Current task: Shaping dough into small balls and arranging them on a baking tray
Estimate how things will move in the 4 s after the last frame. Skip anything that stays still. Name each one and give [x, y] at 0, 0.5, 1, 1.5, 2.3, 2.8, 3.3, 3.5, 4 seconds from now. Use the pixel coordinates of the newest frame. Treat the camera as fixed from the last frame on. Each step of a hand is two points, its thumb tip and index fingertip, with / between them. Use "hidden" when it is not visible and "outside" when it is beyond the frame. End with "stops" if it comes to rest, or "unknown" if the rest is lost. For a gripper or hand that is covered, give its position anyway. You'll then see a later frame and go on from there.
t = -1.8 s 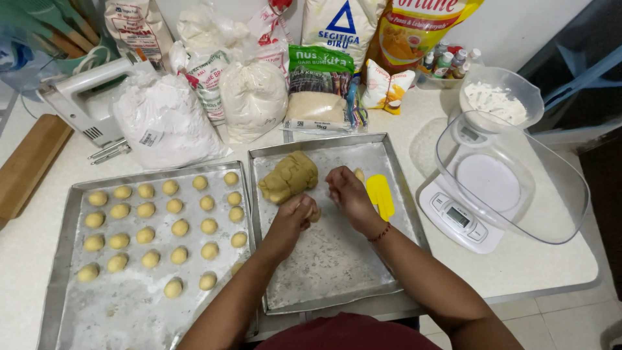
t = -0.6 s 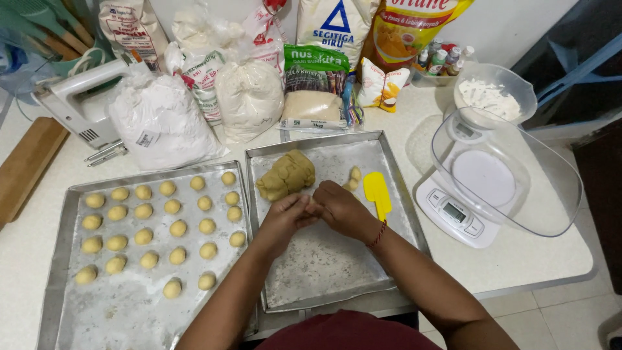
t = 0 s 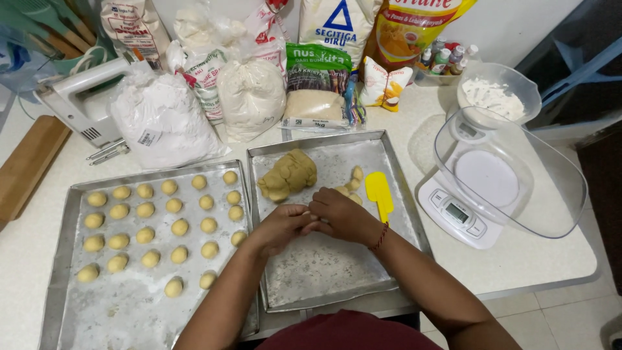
left hand: [315, 213]/[318, 217] [311, 201]/[322, 212] [310, 201]/[314, 213] [315, 215]/[312, 228] [308, 196]/[317, 206] [315, 213]/[312, 222] [304, 194]/[314, 197] [307, 196]/[315, 205] [317, 219]/[317, 224]
right hand: [304, 228]/[317, 217] [317, 205]/[320, 210] [304, 219]/[319, 219] [304, 230]/[318, 225] [309, 209]/[318, 213] [303, 228]/[317, 216] [314, 202]/[317, 201] [308, 208]/[319, 209] [303, 233]/[318, 216]

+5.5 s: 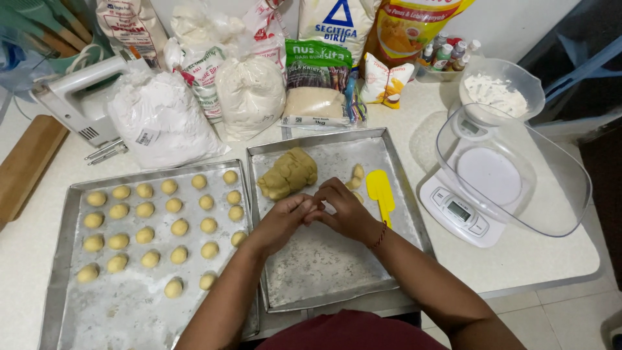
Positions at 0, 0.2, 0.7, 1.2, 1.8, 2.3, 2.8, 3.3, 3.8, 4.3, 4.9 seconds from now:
small pale dough ball: hidden [311, 208] [317, 213] [310, 203] [311, 196] [315, 197] [314, 198] [316, 195] [311, 195] [312, 196] [317, 198]
left hand: [311, 201]/[321, 205] [306, 195]/[321, 203] [316, 203]/[325, 210] [311, 190]/[319, 191] [306, 192]/[312, 184] [307, 193]/[312, 186] [313, 202]/[309, 184] [318, 201]/[315, 182] [309, 195]/[309, 183] [316, 196]/[314, 186] [314, 193]/[316, 187]
right hand: [306, 214]/[315, 204] [310, 204]/[315, 204] [315, 196]/[321, 185] [328, 174]/[329, 183] [313, 195]/[318, 196] [320, 186]/[323, 195] [316, 189]/[321, 199] [321, 185]/[325, 199] [330, 178]/[330, 195] [324, 181]/[327, 194] [318, 187]/[322, 199]

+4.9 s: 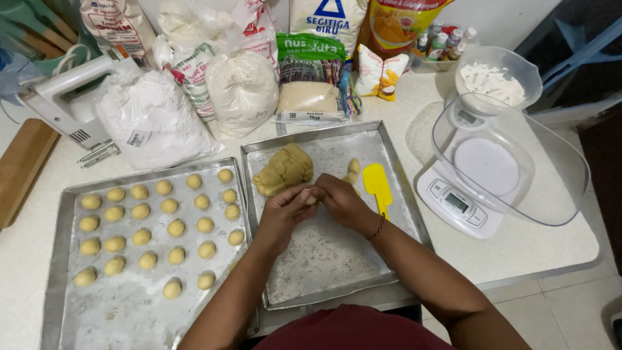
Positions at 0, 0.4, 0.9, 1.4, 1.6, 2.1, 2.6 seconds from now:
small pale dough ball: [313, 195] [311, 197] [302, 185] [302, 192] [306, 198] [310, 207] [301, 203]
left hand: [309, 190]/[312, 184] [305, 189]/[312, 183] [297, 187]/[300, 178] [297, 185]/[303, 178] [303, 189]/[307, 180] [312, 198]/[320, 191] [301, 192]/[309, 193]
right hand: [314, 184]/[318, 197] [311, 187]/[318, 194] [312, 183]/[308, 174] [305, 194]/[299, 184] [312, 189]/[304, 181] [307, 195]/[310, 187] [328, 164]/[327, 164]

